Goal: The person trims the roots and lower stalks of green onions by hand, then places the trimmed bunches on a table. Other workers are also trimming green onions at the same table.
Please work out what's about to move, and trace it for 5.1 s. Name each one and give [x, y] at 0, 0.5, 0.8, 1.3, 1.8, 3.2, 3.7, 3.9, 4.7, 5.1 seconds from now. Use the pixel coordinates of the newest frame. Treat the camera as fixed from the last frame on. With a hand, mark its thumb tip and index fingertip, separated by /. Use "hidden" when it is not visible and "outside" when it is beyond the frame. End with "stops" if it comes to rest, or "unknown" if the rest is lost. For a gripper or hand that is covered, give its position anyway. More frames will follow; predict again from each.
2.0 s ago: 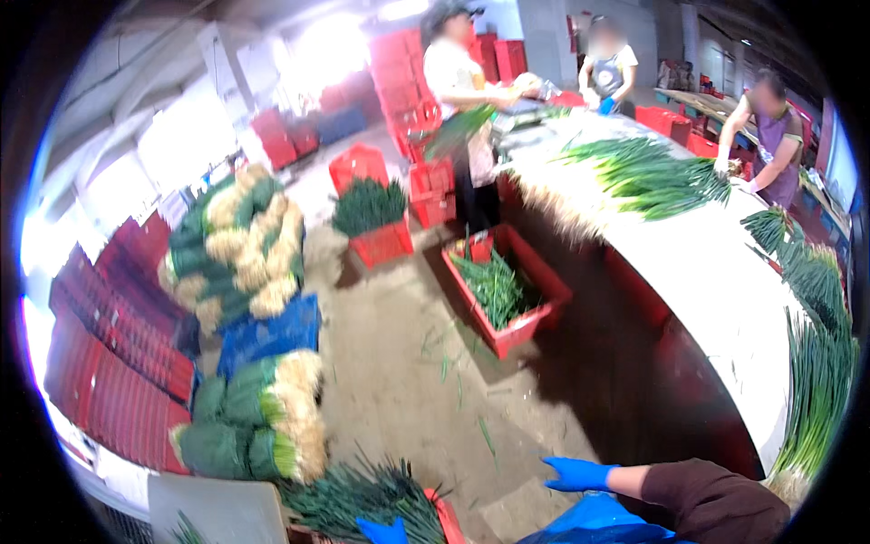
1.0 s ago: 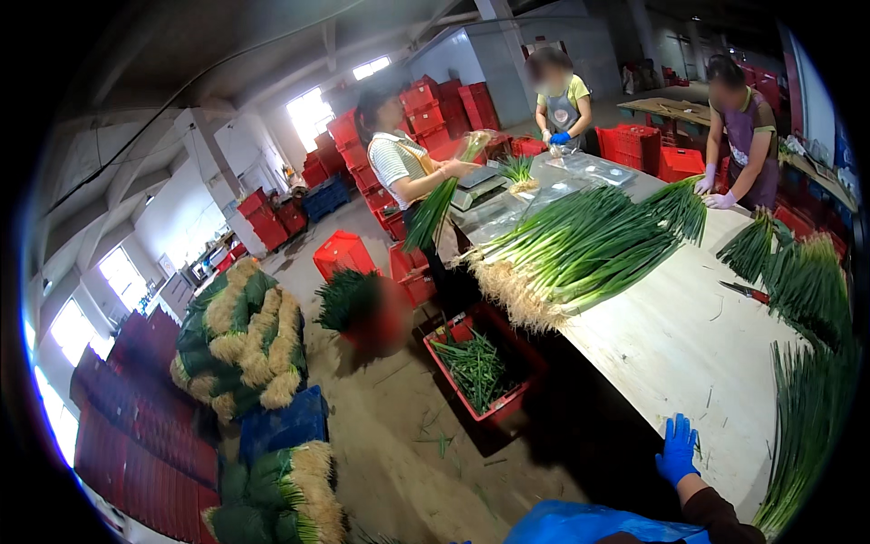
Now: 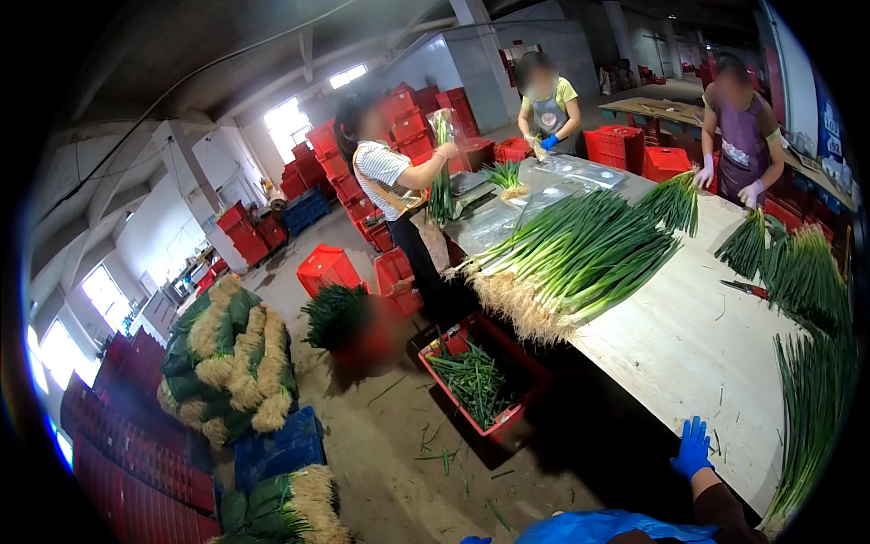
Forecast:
bunch of green onions: [805, 422] [805, 422] [805, 422] [805, 422] [805, 422] [773, 440] [762, 449] [765, 434] [753, 423] [732, 432]
left hand: [489, 539]/outside [482, 535]/[483, 539] [482, 534]/[483, 537] [508, 526]/[509, 527] outside [607, 454]/[607, 443] [790, 477]/[785, 465] [790, 466]/[785, 468] [773, 454]/[767, 466] [758, 451]/[758, 465]

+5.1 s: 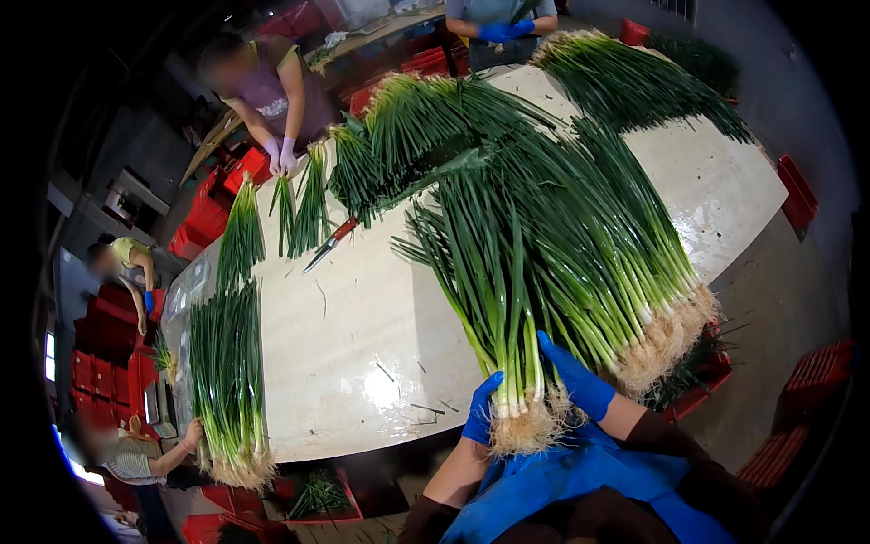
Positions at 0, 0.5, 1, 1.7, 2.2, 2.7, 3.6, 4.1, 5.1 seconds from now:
bunch of green onions: [499, 306] [474, 291] [407, 315] [398, 320] [405, 311] [424, 318] [387, 342] [387, 346] [381, 351]
left hand: [498, 374]/[521, 371] [505, 385]/[472, 345] [433, 386]/[433, 379] [422, 388]/[420, 382] [430, 379]/[421, 373] [400, 399]/[408, 388] [385, 422]/[381, 408] [373, 422]/[364, 412] [367, 386]/[378, 379]
right hand: [541, 339]/[529, 343] [469, 368]/[470, 328] [450, 377]/[459, 358] [462, 387]/[461, 370] [471, 381]/[470, 365] [489, 371]/[496, 360] [392, 432]/[405, 416] [393, 424]/[403, 419] [372, 401]/[376, 398]

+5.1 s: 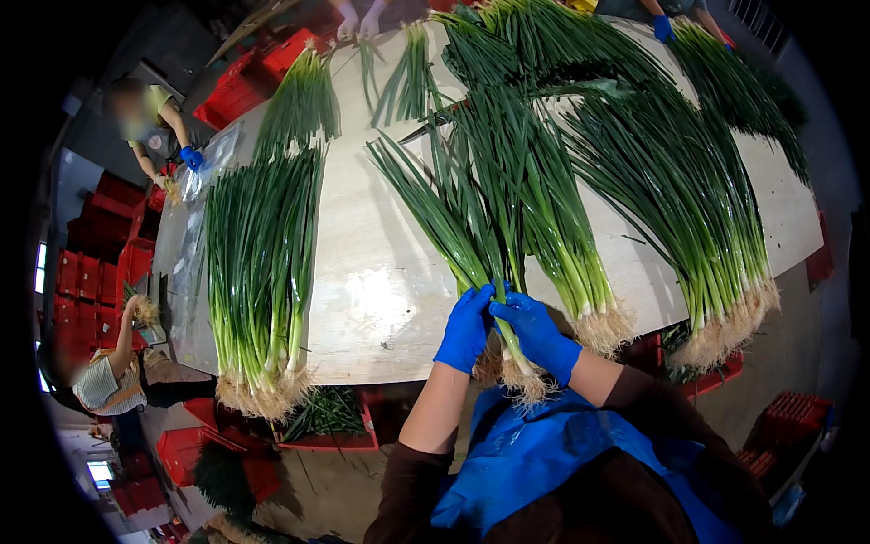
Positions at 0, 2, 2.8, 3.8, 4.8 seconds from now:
bunch of green onions: [473, 252] [462, 255] [397, 258] [376, 255] [396, 268]
left hand: [487, 288]/[497, 281] [480, 296]/[452, 291] [443, 286]/[437, 277] [407, 292]/[418, 291] [438, 309]/[433, 302]
right hand: [495, 307]/[494, 305] [498, 330]/[520, 292] [507, 313]/[515, 305] [537, 317]/[546, 310] [478, 371]/[487, 359]

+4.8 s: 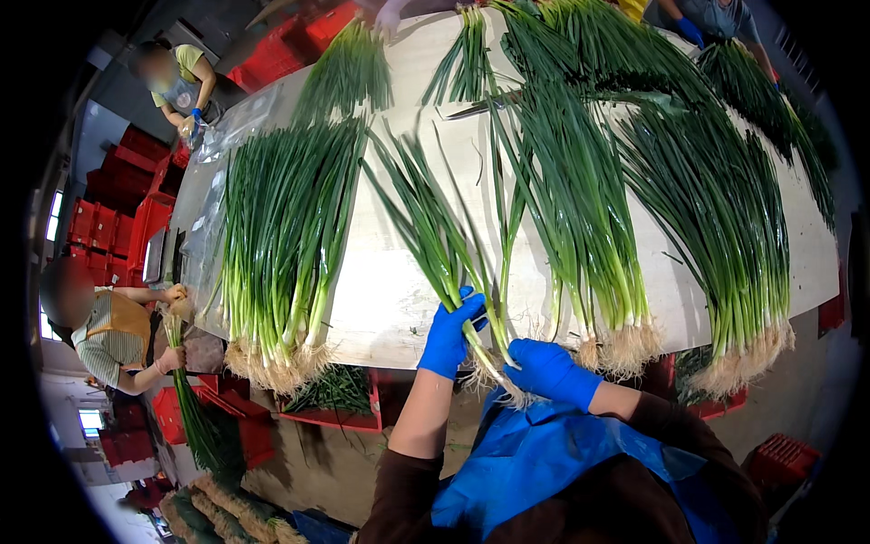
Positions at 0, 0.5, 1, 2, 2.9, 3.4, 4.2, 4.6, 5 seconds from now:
bunch of green onions: [438, 252] [459, 265] [455, 256] [447, 226] [477, 239] [460, 239] [474, 255] [478, 269] [447, 228]
single green onion: hidden hidden hidden hidden [557, 276] [556, 271] [561, 259] stops
left hand: [476, 300]/[470, 292] [497, 319]/[499, 308] [485, 296]/[491, 294] [479, 267]/[447, 237] [499, 308]/[492, 288] [478, 304]/[466, 290] [498, 363]/[497, 342] [504, 393]/[498, 370] [473, 314]/[451, 304]
right hand: [508, 369]/[518, 358] [506, 313]/[506, 311] [534, 314]/[524, 317] [806, 347]/[811, 342] [570, 332]/[575, 318] [553, 321]/[570, 292] [528, 290]/[520, 286] [492, 252]/[477, 252] [497, 233]/[512, 226]

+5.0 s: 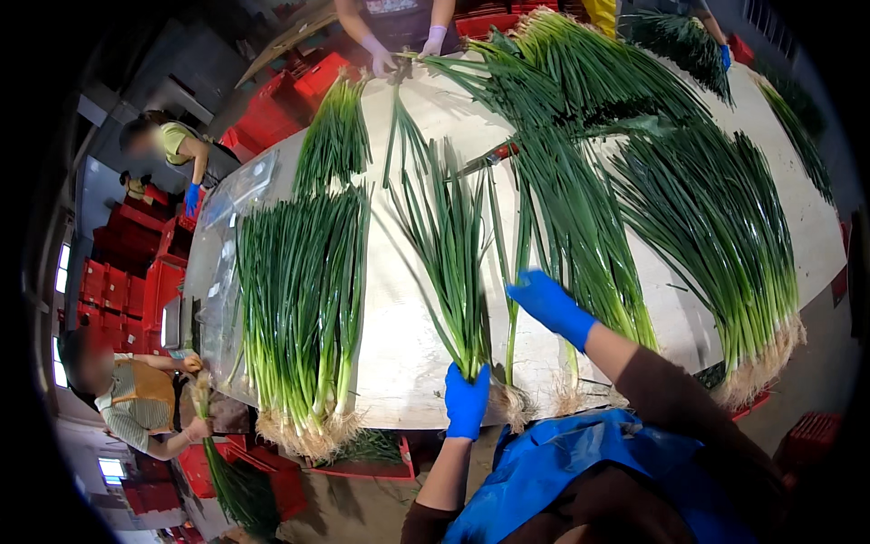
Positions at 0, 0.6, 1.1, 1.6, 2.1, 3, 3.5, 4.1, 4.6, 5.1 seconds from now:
bunch of green onions: [458, 292] [466, 303] [472, 328] [477, 324] [460, 324] [459, 310] [479, 283] [472, 295] [472, 295] [490, 282]
single green onion: [565, 347] [565, 347] [565, 347] [565, 347] [565, 347] [565, 347] [575, 317] [544, 332] [528, 301] [519, 314]
left hand: [491, 372]/[469, 363] [492, 374]/[493, 359] [491, 390]/[501, 391] [502, 416]/[499, 402] [485, 412]/[475, 387] [466, 437]/[434, 402] [487, 371]/[449, 343] [533, 326]/[539, 322] [521, 305]/[528, 299] [499, 322]/[495, 309]
right hand: [507, 295]/[520, 283] [494, 358]/[492, 360] [509, 396]/[505, 395] [488, 357]/[478, 359] [452, 363]/[448, 354] [458, 299]/[447, 291] [565, 369]/[579, 356] [531, 366]/[526, 359] [603, 377]/[585, 367] [815, 377]/[812, 357]

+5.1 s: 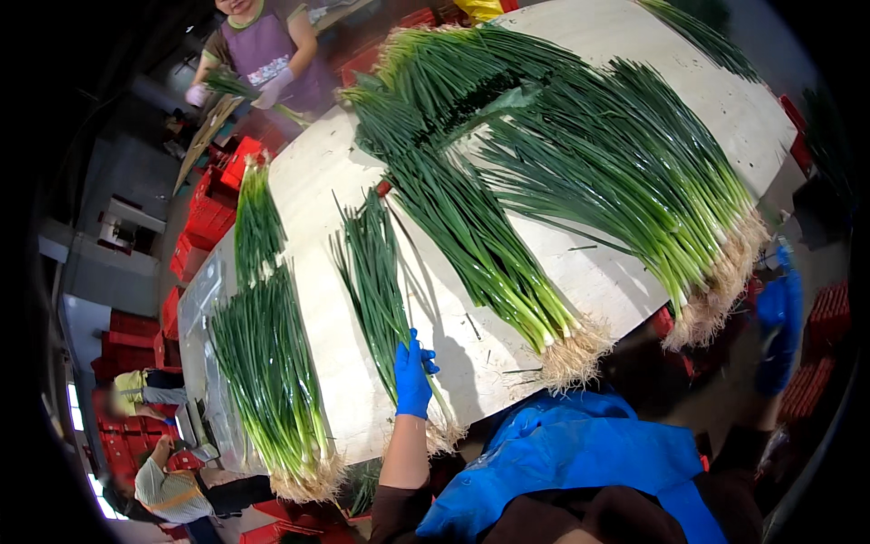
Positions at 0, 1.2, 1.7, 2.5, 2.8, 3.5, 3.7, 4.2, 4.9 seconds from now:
bunch of green onions: [383, 313] [355, 348] [355, 348] [355, 348] [355, 348] [355, 348] [355, 348] [355, 348] [371, 334]
second bunch of green onions: [492, 265] [492, 265] [497, 250] [470, 284] [485, 283] [488, 272] stops
small bunch of green onions: hidden hidden hidden [470, 324] [468, 321] [444, 323] [412, 350] [416, 343] [439, 326]
left hand: [417, 341]/[414, 330] [427, 372]/[405, 356] [490, 355]/[487, 339] [496, 366]/[499, 357] [493, 370]/[496, 353] [485, 403]/[477, 379] [455, 399]/[451, 381] [455, 397]/[454, 382] [434, 376]/[397, 373]
right hand: [788, 275]/[776, 255] [537, 340]/[545, 289] [548, 339]/[552, 290] [523, 373]/[527, 341] [532, 347]/[536, 318] [465, 367]/[467, 347] [438, 361]/[434, 350] [442, 354]/[429, 351] [449, 379]/[444, 376]

